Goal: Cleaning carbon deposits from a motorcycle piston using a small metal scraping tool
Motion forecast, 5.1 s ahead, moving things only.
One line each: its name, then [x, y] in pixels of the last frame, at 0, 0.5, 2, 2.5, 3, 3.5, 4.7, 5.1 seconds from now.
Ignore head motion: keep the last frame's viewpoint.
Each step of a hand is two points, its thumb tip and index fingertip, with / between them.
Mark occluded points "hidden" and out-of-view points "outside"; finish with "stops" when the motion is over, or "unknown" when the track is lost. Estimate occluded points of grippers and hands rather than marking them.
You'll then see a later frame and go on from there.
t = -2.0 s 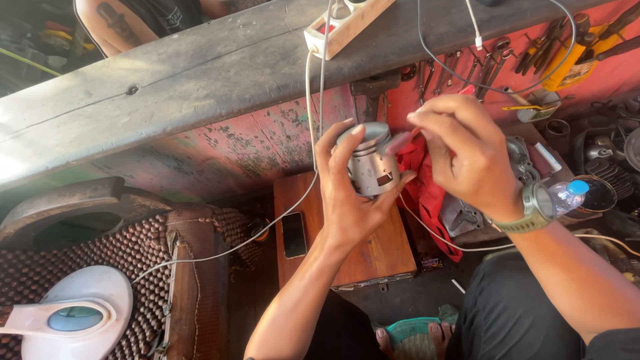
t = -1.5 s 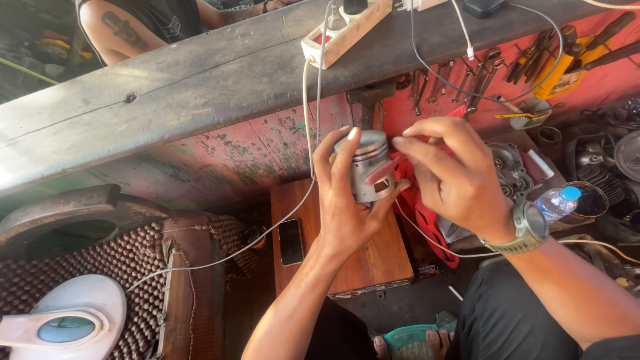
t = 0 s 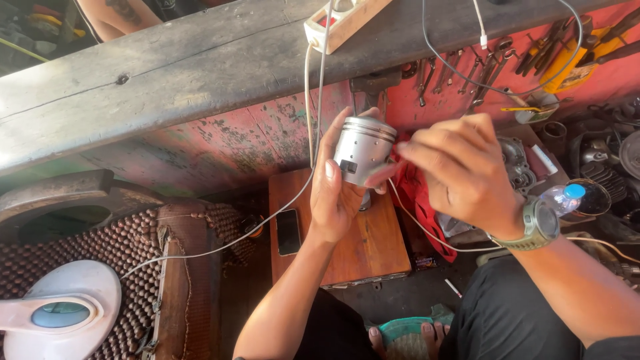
red toothbrush: [408, 160] [419, 140] [426, 141] [408, 170] [418, 144] [403, 172] [398, 170] [403, 154]
left hand: [334, 161]/[346, 109] [329, 158]/[347, 108] [317, 152]/[357, 123] [335, 158]/[351, 122] [319, 151]/[345, 113] [325, 162]/[339, 114] [327, 161]/[348, 113] [314, 160]/[342, 113]
right hand: [413, 157]/[401, 146] [423, 132]/[412, 125] [430, 134]/[428, 138] [413, 169]/[400, 165] [428, 140]/[421, 135] [412, 168]/[400, 165] [397, 171]/[396, 162] [405, 160]/[397, 148]

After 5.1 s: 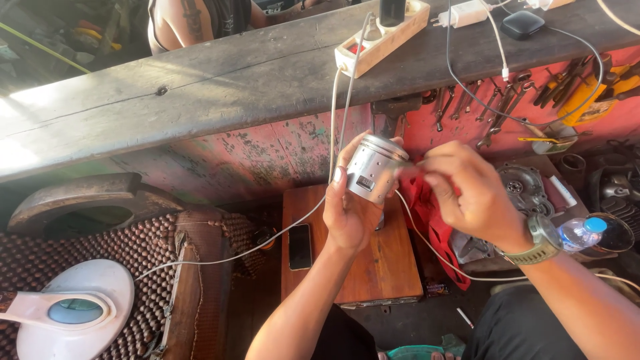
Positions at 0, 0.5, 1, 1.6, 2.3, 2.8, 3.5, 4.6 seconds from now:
red toothbrush: [423, 170] [412, 194] [435, 167] [428, 175] [428, 180] [434, 181] [451, 157] [439, 164]
left hand: [336, 170]/[365, 128] [334, 172]/[360, 127] [333, 169]/[359, 128] [331, 173]/[361, 127] [340, 182]/[362, 127] [342, 187]/[370, 128] [351, 185]/[371, 129] [350, 180]/[384, 132]
right hand: [424, 176]/[417, 164] [413, 193]/[401, 187] [433, 169]/[429, 154] [430, 175]/[424, 162] [432, 183]/[427, 175] [436, 182]/[431, 169] [451, 162]/[456, 146] [445, 169]/[447, 156]

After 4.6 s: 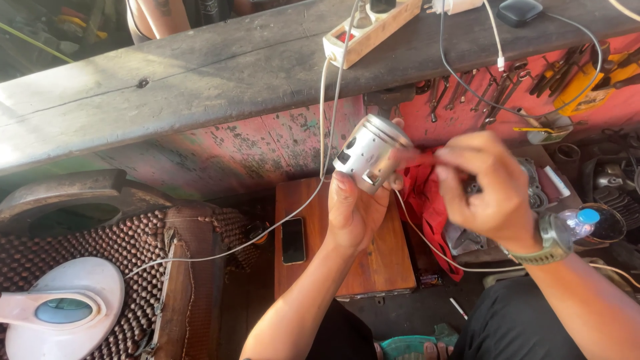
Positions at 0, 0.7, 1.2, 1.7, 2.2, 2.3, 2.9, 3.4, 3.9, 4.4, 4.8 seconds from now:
silver motorcycle piston: [372, 154] [370, 153] [368, 154] [361, 155] [382, 158] [381, 160] [389, 164] [389, 167] [382, 171] [396, 173] [401, 174]
red toothbrush: [437, 159] [438, 155] [446, 152] [433, 163] [436, 160] [439, 160] [438, 154] [440, 152] [443, 148] [437, 166] [437, 165]
left hand: [343, 177]/[380, 124] [335, 169]/[368, 121] [331, 168]/[381, 127] [316, 165]/[368, 118] [357, 177]/[373, 117] [359, 182]/[369, 117] [381, 188]/[370, 121] [380, 189]/[374, 122] [377, 194]/[370, 122] [403, 193]/[384, 130] [406, 194]/[390, 129]
right hand: [443, 164]/[446, 151] [448, 162]/[450, 150] [452, 156]/[457, 143] [438, 170]/[439, 159] [434, 167]/[439, 157] [437, 166]/[439, 155] [448, 155]/[444, 143] [448, 146]/[448, 138] [449, 145]/[451, 134] [449, 159]/[444, 148] [443, 161]/[445, 149]

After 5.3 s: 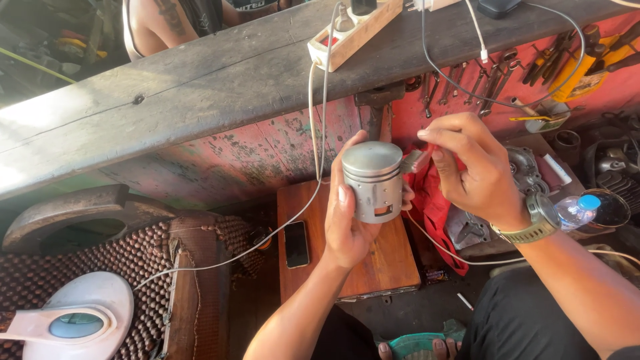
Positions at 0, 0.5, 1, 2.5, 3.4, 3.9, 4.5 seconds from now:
silver motorcycle piston: [373, 182] [389, 185] [388, 184] [392, 191] [394, 191] [400, 195] [394, 192]
red toothbrush: [429, 151] [436, 169] [434, 154] [433, 164] [438, 156] [444, 165] [438, 170]
left hand: [347, 187]/[361, 133] [394, 204]/[380, 141] [356, 180]/[379, 136] [361, 189]/[402, 144] [374, 199]/[392, 144] [378, 205]/[399, 146] [374, 203]/[392, 143]
right hand: [432, 147]/[425, 135] [434, 165]/[417, 145] [439, 161]/[416, 139] [435, 164]/[417, 143] [430, 167]/[411, 136] [416, 181]/[414, 144] [421, 170]/[411, 144]

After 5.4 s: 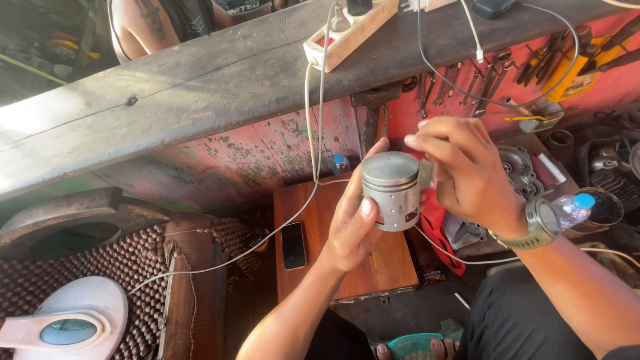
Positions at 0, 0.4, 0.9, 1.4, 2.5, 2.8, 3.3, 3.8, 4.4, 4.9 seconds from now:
silver motorcycle piston: [391, 190] [397, 191] [414, 205] [372, 183] [388, 187] [394, 185] [389, 186] [390, 184] [389, 184] [385, 181]
red toothbrush: [436, 163] [443, 165] [432, 143] [426, 149] [428, 168] [435, 165] [437, 151] [434, 162] [432, 166] [439, 146]
left hand: [375, 202]/[385, 143] [379, 205]/[387, 146] [403, 228]/[400, 157] [352, 189]/[361, 135] [374, 200]/[375, 142] [382, 202]/[379, 141] [376, 201]/[373, 140] [378, 198]/[375, 139] [376, 198]/[372, 138] [377, 195]/[369, 137]
right hand: [430, 163]/[411, 137] [431, 162]/[415, 137] [434, 144]/[417, 125] [426, 153]/[406, 127] [426, 167]/[414, 145] [438, 163]/[419, 141] [440, 144]/[421, 130] [441, 155]/[415, 137] [436, 157]/[413, 141] [443, 146]/[422, 127]

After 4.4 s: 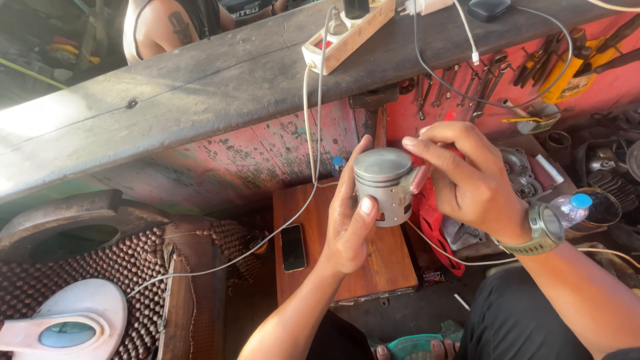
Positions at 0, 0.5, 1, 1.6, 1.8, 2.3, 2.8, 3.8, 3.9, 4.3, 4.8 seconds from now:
red toothbrush: [427, 168] [433, 149] [437, 147] [437, 146] [432, 155] [429, 154] [428, 164] [427, 153] [425, 155] [431, 149] [434, 148]
left hand: [372, 201]/[367, 141] [372, 198]/[365, 140] [373, 202]/[374, 137] [374, 199]/[379, 137] [369, 196]/[376, 138] [364, 199]/[369, 143] [365, 196]/[373, 143] [354, 186]/[369, 140] stops
right hand: [431, 159]/[407, 144] [437, 149]/[416, 130] [446, 150]/[421, 123] [447, 148]/[418, 120] [438, 156]/[412, 130] [427, 159]/[427, 135] [432, 160]/[428, 149] [434, 150]/[430, 143] [431, 155]/[429, 148] [440, 146]/[433, 142] [445, 144]/[436, 140]

